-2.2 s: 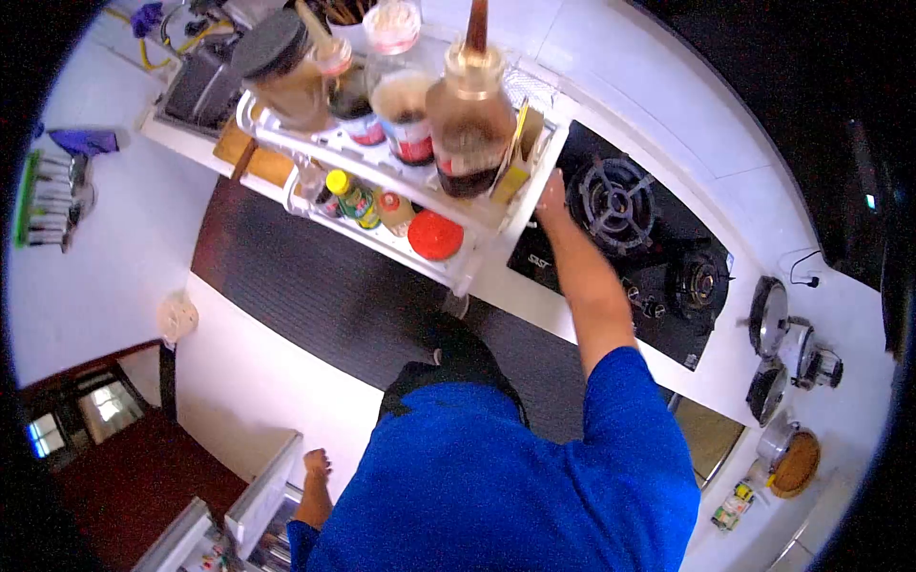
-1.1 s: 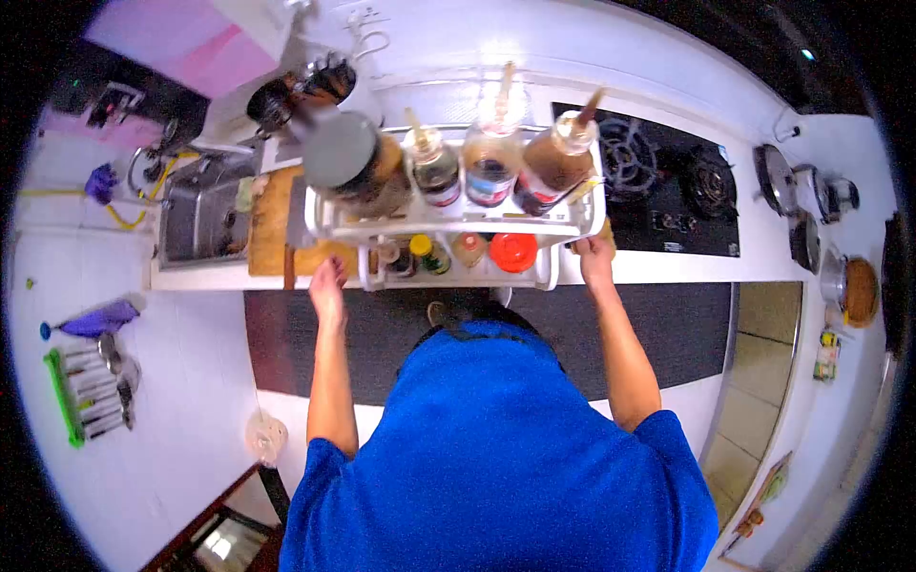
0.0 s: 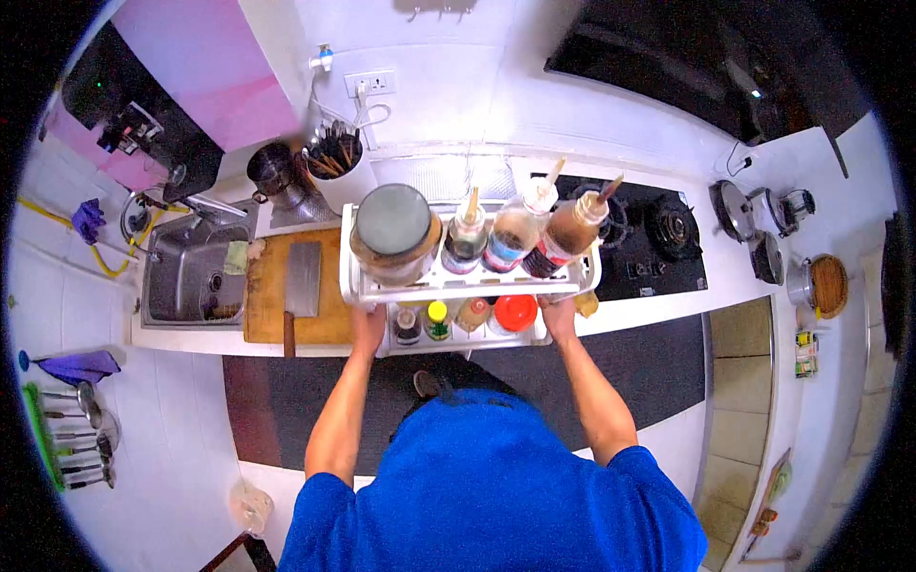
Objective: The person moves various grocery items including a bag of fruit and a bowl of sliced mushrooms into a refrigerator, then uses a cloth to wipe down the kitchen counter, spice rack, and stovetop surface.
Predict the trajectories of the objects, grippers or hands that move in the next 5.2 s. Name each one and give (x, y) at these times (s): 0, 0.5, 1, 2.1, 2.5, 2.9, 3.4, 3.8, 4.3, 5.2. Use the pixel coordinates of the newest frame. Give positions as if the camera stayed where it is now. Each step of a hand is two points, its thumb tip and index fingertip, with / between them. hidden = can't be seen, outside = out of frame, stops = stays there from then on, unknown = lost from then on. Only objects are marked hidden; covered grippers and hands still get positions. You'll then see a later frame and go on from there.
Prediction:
white two-tier spice rack with bottles: (469, 272) (464, 284) (460, 292) (465, 229) (466, 188) (462, 169) (447, 157) (444, 155) (451, 153) (461, 135)
left hand: (382, 300)/(379, 290) (379, 308)/(380, 299) (377, 316)/(378, 314) (381, 250)/(380, 245) (382, 209)/(375, 199) (382, 195)/(376, 188) (379, 183)/(371, 175) (377, 180)/(366, 173) (382, 207)/(373, 203) (385, 204)/(377, 204)
right hand: (538, 295)/(546, 282) (542, 296)/(543, 286) (539, 295)/(543, 282) (544, 235)/(544, 231) (538, 202)/(540, 196) (536, 181)/(538, 172) (526, 172)/(530, 162) (524, 168)/(530, 158) (520, 170)/(530, 160) (527, 178)/(526, 179)

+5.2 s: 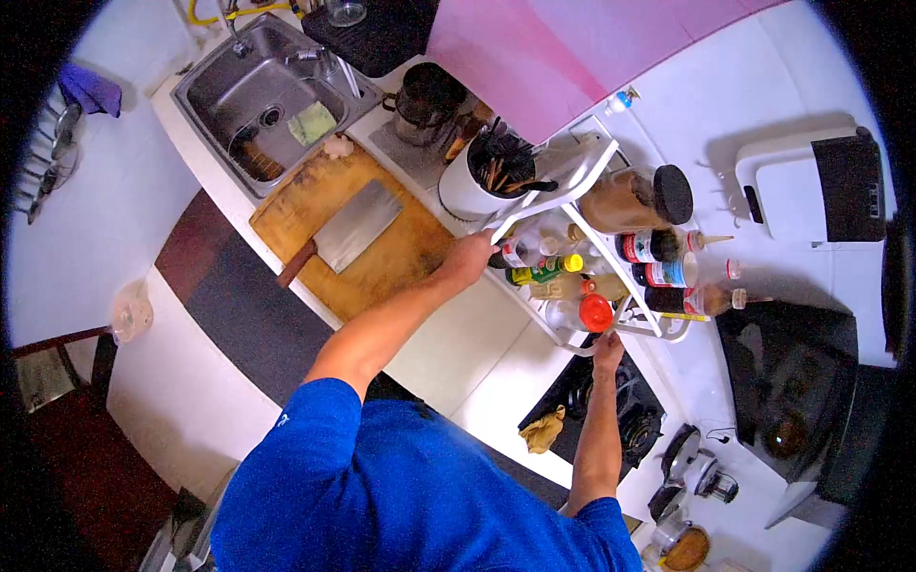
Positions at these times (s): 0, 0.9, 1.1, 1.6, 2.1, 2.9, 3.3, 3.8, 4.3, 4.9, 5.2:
white two-tier spice rack with bottles: (601, 250) (605, 256) (590, 278) stops
yellow cleaning cloth: (542, 429) (542, 429) (542, 429) (546, 427) (611, 319) (529, 396) (538, 473) (513, 409) (506, 327) (475, 332) (384, 370)
left hand: (497, 250)/(490, 239) (493, 248)/(488, 233) (466, 275)/(464, 256) (361, 359)/(359, 347) (289, 417)/(286, 410) (297, 430)/(297, 423) (270, 469)/(269, 469) (291, 477)/(290, 469) (312, 512)/(312, 510) (297, 495)/(295, 490) (285, 497)/(285, 493)
right hand: (604, 332)/(602, 329) (603, 331)/(600, 331) (603, 352)/(600, 351) (550, 438)/(561, 430) (618, 326)/(627, 319) (529, 415)/(535, 407) (548, 475)/(550, 471) (505, 434)/(514, 423) (501, 342)/(508, 326) (482, 338)/(485, 322) (398, 392)/(399, 378)

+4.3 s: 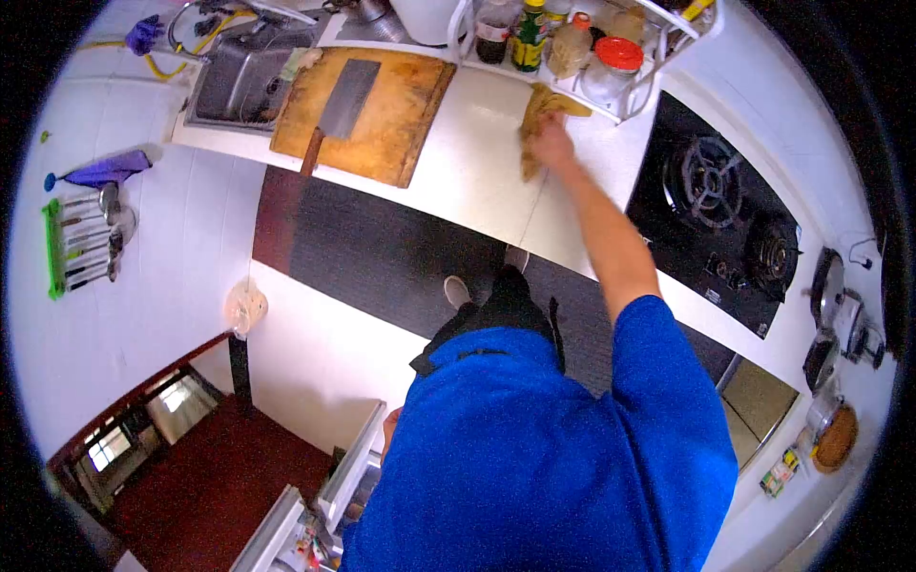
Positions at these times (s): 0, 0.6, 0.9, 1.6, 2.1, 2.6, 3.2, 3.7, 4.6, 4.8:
yellow cleaning cloth: (541, 122) (509, 140) (426, 213) (658, 222) (662, 229) (695, 260) stops
round metal burner grate: (708, 182) (708, 182) (708, 182) (708, 182) (708, 182) (708, 182) (708, 182) (712, 178) (551, 187) (522, 190)
left hand: (406, 409)/(409, 407) (392, 393)/(392, 389) (382, 399)/(384, 396) (375, 321)/(376, 316) (403, 340)/(403, 335) (473, 321)/(473, 311) (694, 220)/(693, 206) (716, 204)/(738, 183) (569, 210)/(577, 181) (536, 213)/(542, 183)
right hand: (536, 135)/(537, 117) (513, 138)/(511, 122) (442, 227)/(440, 212) (648, 244)/(662, 225) (648, 247)/(659, 229) (677, 262)/(691, 253) (675, 278)/(689, 254) stops

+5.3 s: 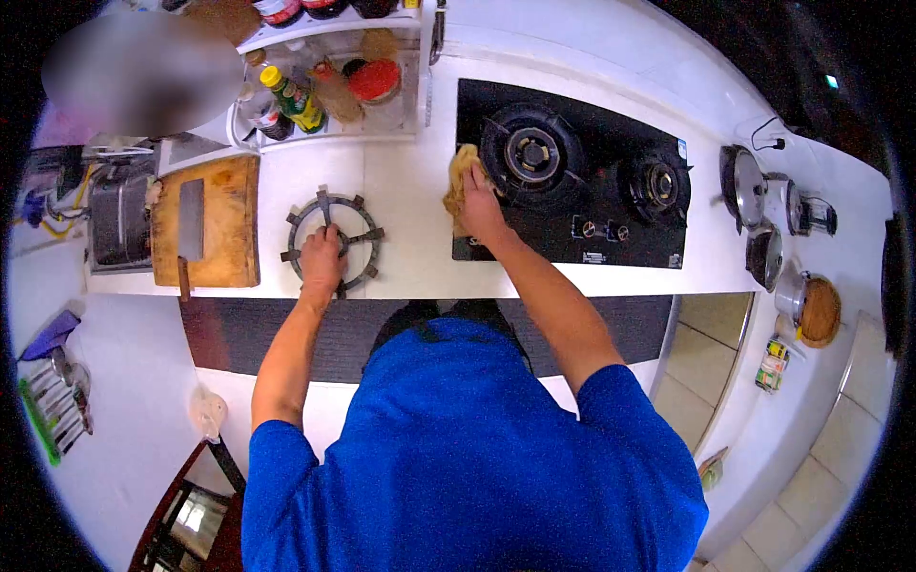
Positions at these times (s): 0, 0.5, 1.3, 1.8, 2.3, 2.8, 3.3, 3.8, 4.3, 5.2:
yellow cleaning cloth: (462, 183) (510, 241) (484, 242) (500, 59) (487, 79) (486, 81) (494, 78) (496, 82) (495, 82) (520, 73)
left hand: (340, 259)/(335, 226) (336, 257)/(331, 225) (423, 266)/(421, 232) (467, 239)/(432, 188) (465, 242)/(435, 182) (463, 233)/(435, 185) (469, 111)/(462, 109) (467, 115)/(460, 113) (450, 121)/(448, 123) (347, 460)/(353, 451)
right hand: (466, 205)/(467, 174) (517, 267)/(513, 241) (501, 265)/(498, 241) (510, 68)/(504, 49) (498, 95)/(486, 81) (488, 100)/(470, 67) (507, 107)/(493, 72) (497, 82)/(491, 72) (501, 102)/(493, 77) (519, 74)/(523, 55)

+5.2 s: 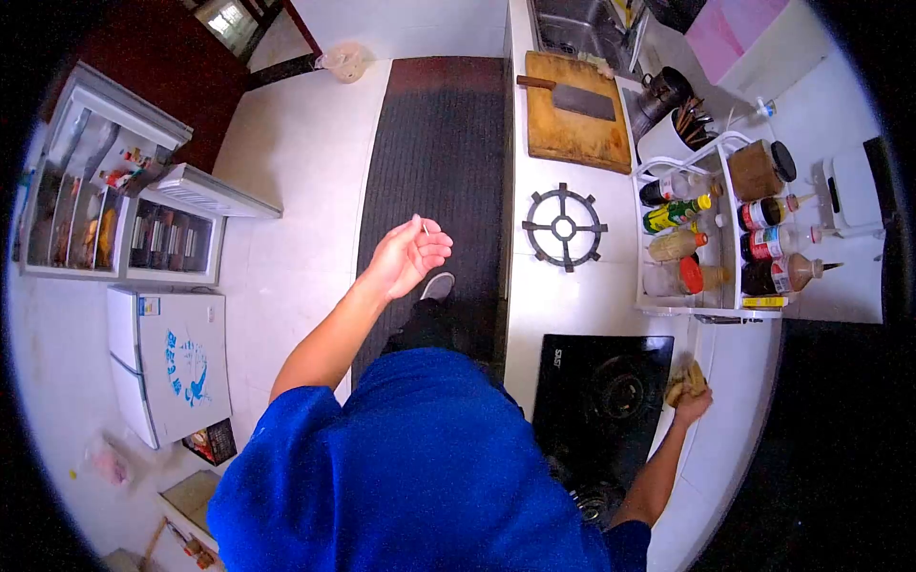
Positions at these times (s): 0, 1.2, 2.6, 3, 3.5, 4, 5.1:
yellow cleaning cloth: (687, 383) hidden (670, 376) (670, 387) (657, 419) (650, 464) (668, 441)
left hand: (418, 218)/(433, 228) (401, 227)/(400, 239) (569, 337)/(583, 315) (568, 337)/(584, 317) (570, 338)/(586, 318) stops
right hand: (687, 383)/(700, 384) (638, 421)/(655, 435) (667, 379)/(675, 367) (663, 401)/(672, 392) (655, 425)/(667, 418) (650, 465)/(655, 466) (670, 444)/(678, 440)

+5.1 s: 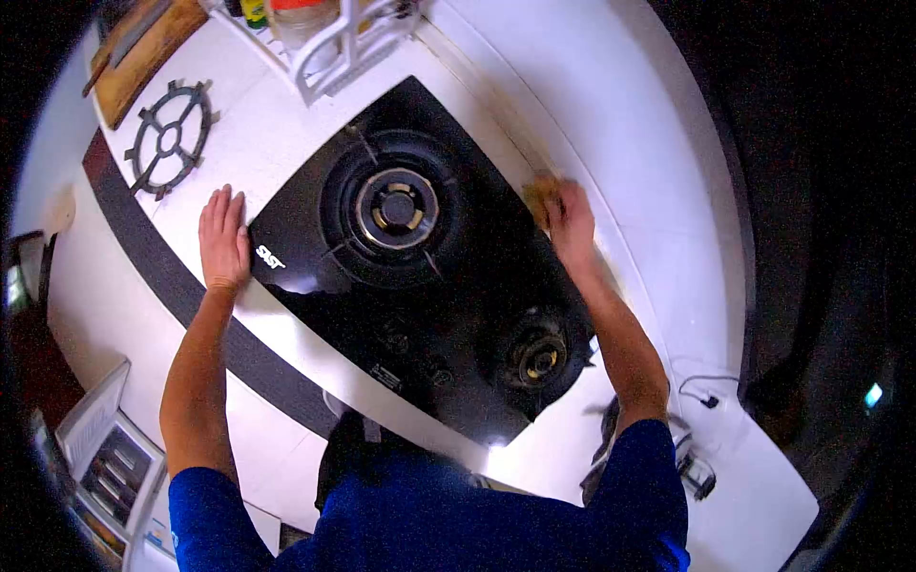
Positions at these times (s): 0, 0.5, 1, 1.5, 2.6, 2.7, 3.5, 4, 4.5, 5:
yellow cleaning cloth: (542, 200) (442, 62) (549, 189) (553, 224) (554, 424) (583, 392) (610, 325) (541, 420) (559, 441) (514, 474)
left hand: (240, 226)/(237, 192) (240, 225)/(236, 191) (239, 227)/(236, 191) (247, 228)/(246, 194) (278, 277)/(258, 251) (314, 312)/(292, 285) (345, 314)/(312, 296) (325, 310)/(293, 285) (254, 458)/(251, 457) (274, 460)/(270, 450)
right hand: (549, 201)/(557, 187) (459, 97)/(457, 86) (546, 200)/(551, 185) (552, 235)/(552, 219) (570, 415)/(567, 411) (602, 382)/(598, 382) (600, 334)/(610, 330) (524, 426)/(535, 420) (567, 445)/(572, 443) (501, 483)/(512, 477)

